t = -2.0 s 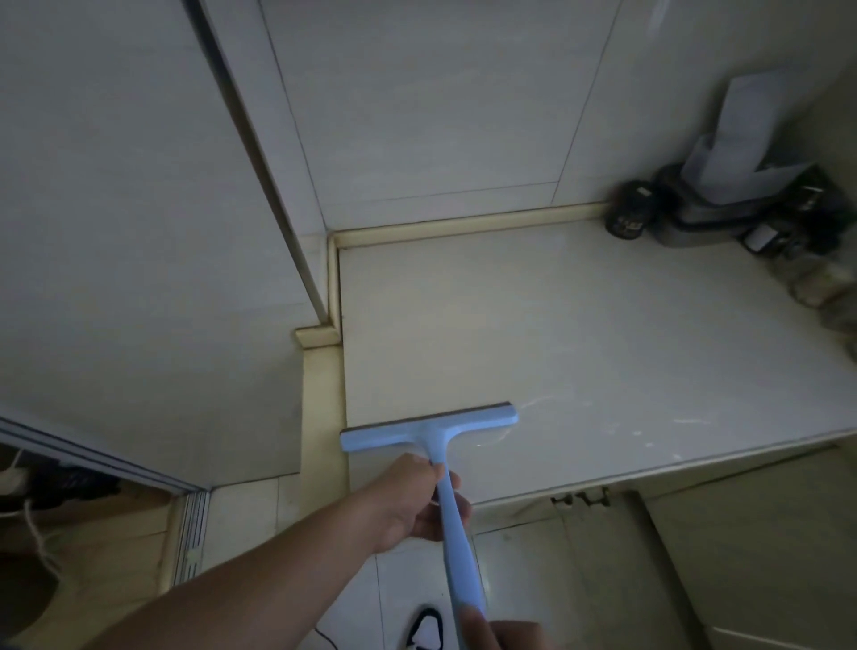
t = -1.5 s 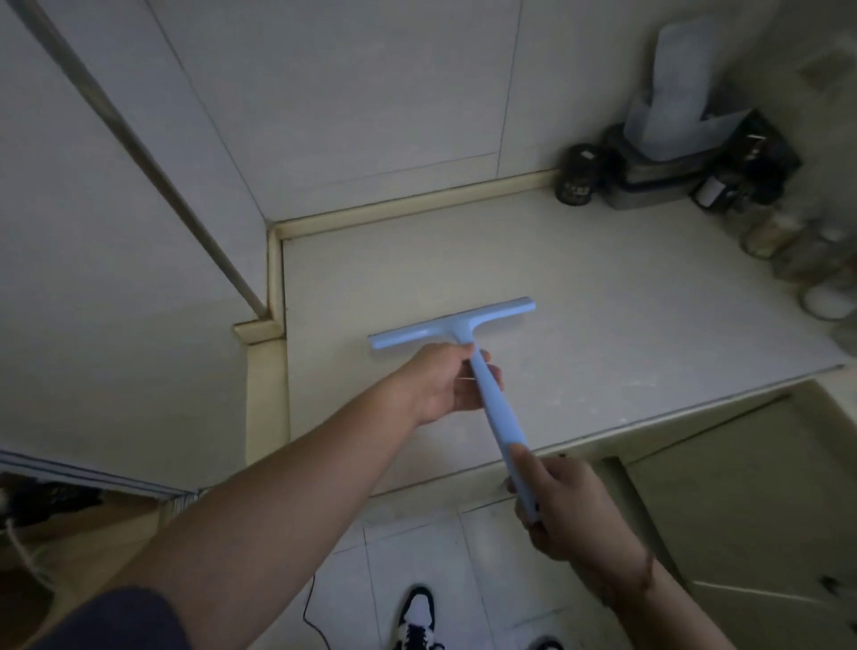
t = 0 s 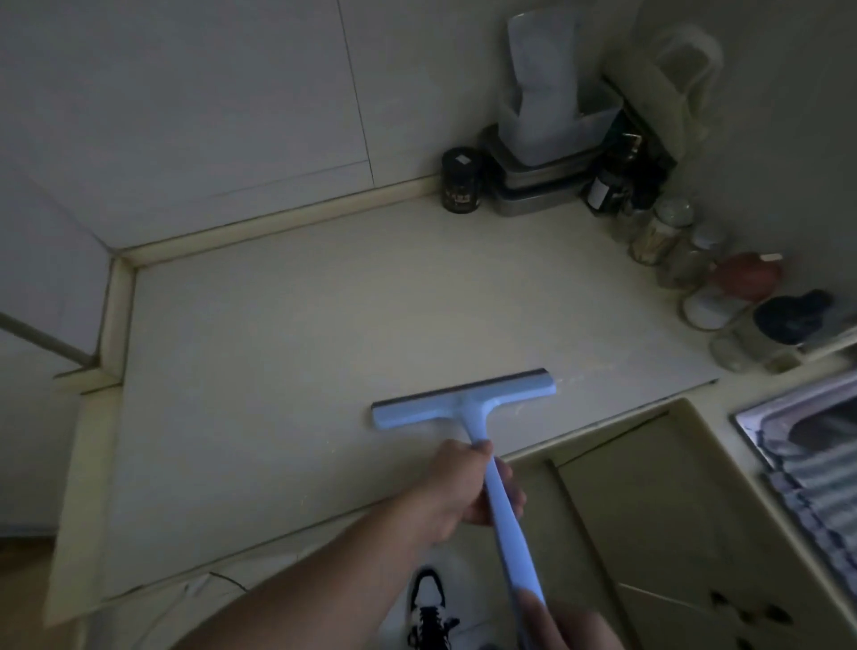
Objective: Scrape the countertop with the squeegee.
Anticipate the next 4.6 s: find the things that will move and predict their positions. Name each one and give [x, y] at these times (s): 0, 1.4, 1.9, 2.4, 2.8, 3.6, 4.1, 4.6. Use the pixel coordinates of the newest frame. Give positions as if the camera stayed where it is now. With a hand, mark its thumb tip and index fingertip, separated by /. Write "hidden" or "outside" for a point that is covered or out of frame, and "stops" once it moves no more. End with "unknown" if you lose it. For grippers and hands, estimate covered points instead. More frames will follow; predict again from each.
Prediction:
light blue squeegee: [481, 442] [632, 324] [471, 312] [313, 300] [188, 291] [170, 293] [173, 290] [182, 290]
left hand: [485, 441]/[504, 473] [609, 318]/[634, 327] unknown
right hand: [535, 541]/[533, 546] [684, 397]/[717, 458] unknown

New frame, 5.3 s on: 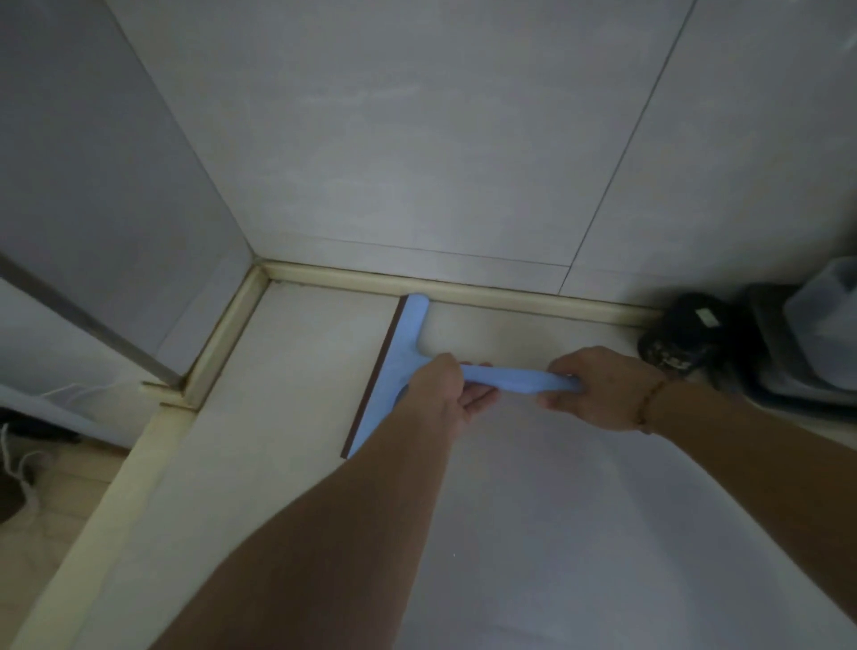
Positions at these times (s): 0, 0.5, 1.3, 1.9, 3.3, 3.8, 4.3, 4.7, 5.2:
light blue squeegee: [449, 370] [452, 375] [574, 398] [638, 425] [628, 638] [489, 581] [386, 557] [229, 523] [147, 552]
left hand: [459, 360]/[476, 366] [463, 362]/[481, 372] [586, 389]/[608, 401] [652, 417]/[660, 430] outside [459, 608]/outside [349, 565]/[280, 601] [193, 522]/[109, 580] [91, 569]/outside
right hand: [533, 393]/[547, 393] [540, 402]/[556, 406] [710, 446]/[686, 441] [741, 508]/[777, 535] [705, 601]/outside [513, 571]/[478, 605] [412, 552]/[387, 555] [254, 530]/[254, 516] [177, 550]/[147, 566]

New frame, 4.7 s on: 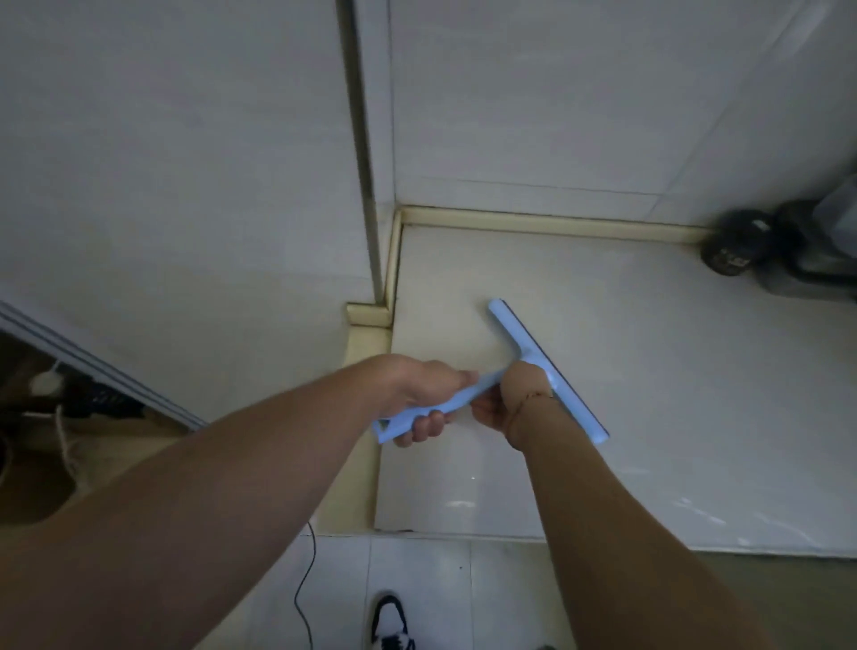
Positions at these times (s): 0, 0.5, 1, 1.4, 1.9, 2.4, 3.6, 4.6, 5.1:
light blue squeegee: [499, 375] [448, 400] [482, 451] [487, 483] [489, 504] [492, 537] [657, 520] [819, 416] [766, 330]
left hand: [480, 374]/[443, 413] [421, 410]/[405, 465] [479, 489]/[504, 561] [481, 530]/[519, 608] [487, 562]/[532, 640] [490, 592]/outside [677, 587]/outside [834, 455]/outside [801, 353]/[829, 388]
right hand: [509, 383]/[490, 383] [441, 411]/[434, 418] [492, 424]/[476, 457] [487, 448]/[486, 492] [489, 477]/[493, 526] [489, 494]/[492, 547] [643, 475]/[638, 517] [802, 382]/[794, 419] [756, 311]/[731, 325]

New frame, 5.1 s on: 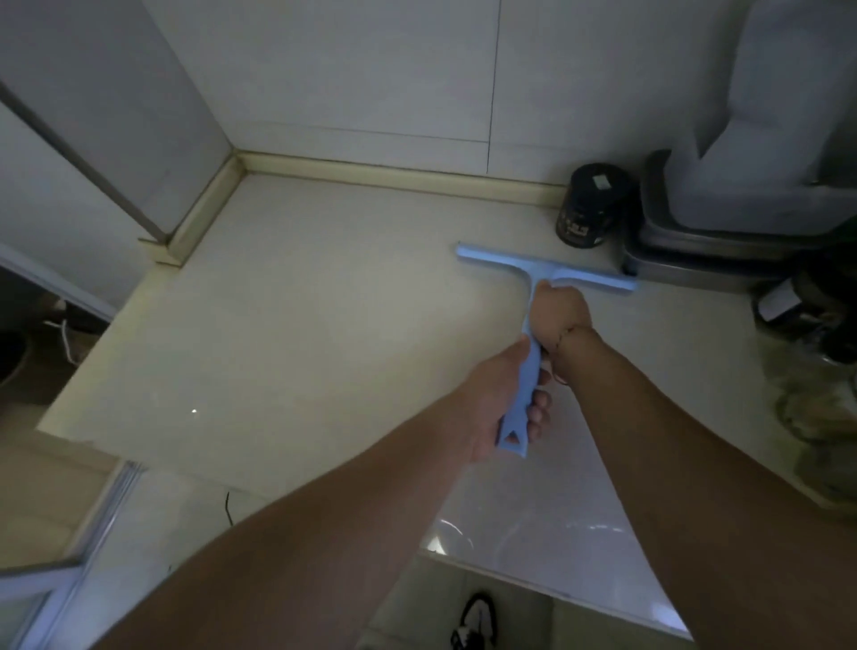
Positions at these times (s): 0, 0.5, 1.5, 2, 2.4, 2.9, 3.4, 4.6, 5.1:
light blue squeegee: [534, 308] [515, 414] [682, 374] [676, 341] [671, 375] [669, 420] [668, 546] outside outside
left hand: [533, 337]/[545, 384] [519, 473]/[538, 539] [686, 414]/[736, 486] [687, 374]/[724, 432] [683, 418]/[722, 486] [683, 479]/[724, 555] [686, 629]/outside outside outside
right hand: [550, 287]/[541, 304] [521, 385]/[511, 420] [685, 345]/[670, 354] [666, 316]/[655, 346] [657, 349]/[657, 384] [659, 388]/[663, 417] [658, 506]/[652, 533] [658, 634]/outside outside

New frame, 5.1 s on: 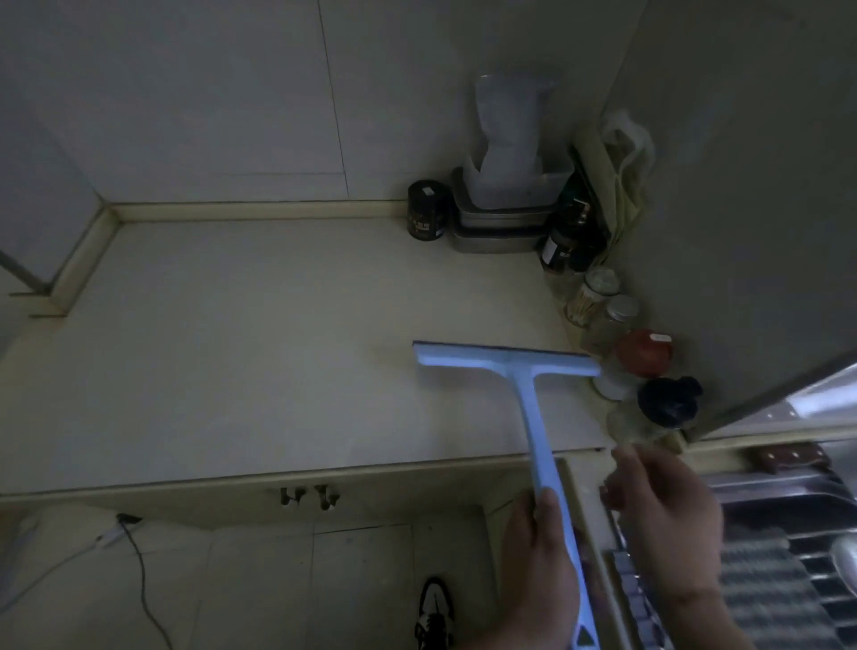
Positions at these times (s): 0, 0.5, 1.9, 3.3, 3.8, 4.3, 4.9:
light blue squeegee: [530, 413] [454, 381] [502, 394] [336, 458] [240, 395] [204, 472] [110, 418]
left hand: [547, 472]/[563, 490] [458, 433]/[467, 459] [504, 381]/[513, 398] [348, 458]/[359, 487] [255, 382]/[262, 408] [228, 480]/[228, 514] [135, 401]/[141, 433]

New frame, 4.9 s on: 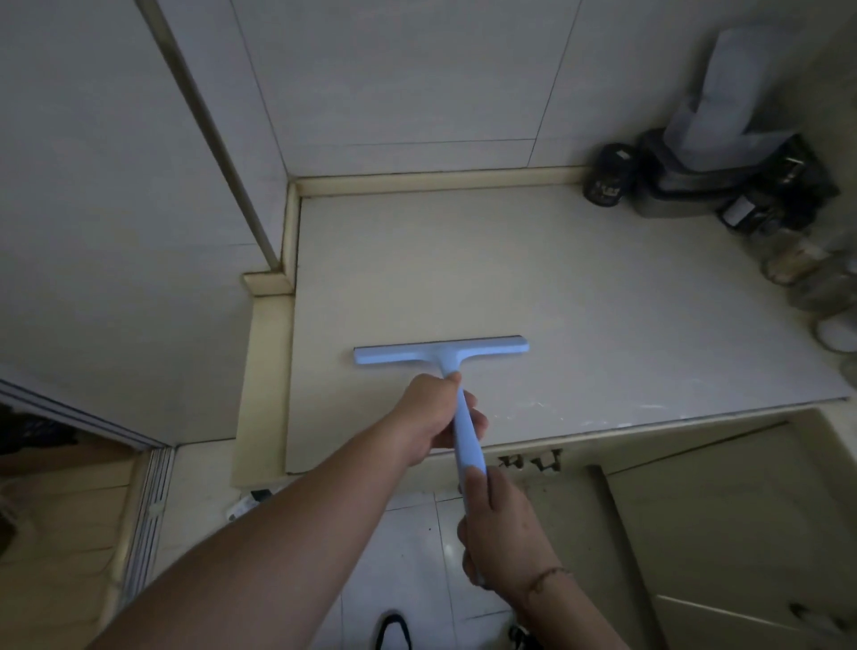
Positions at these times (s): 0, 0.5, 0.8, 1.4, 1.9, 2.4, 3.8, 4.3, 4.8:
light blue squeegee: [455, 389] [456, 433] [390, 388] [361, 430] [374, 448] [453, 416] [690, 397] outside outside
left hand: [453, 372]/[472, 403] [458, 429]/[474, 451] [395, 374]/[409, 381] [366, 417]/[379, 432] [385, 434]/[398, 452] [454, 406]/[468, 424] [674, 386]/[696, 401] outside outside
right hand: [464, 464]/[462, 498] [458, 581]/[456, 570] [408, 487]/[388, 514] [370, 548]/[355, 577] [370, 587]/[356, 609] [470, 525]/[452, 556] [732, 514]/[722, 545] outside outside

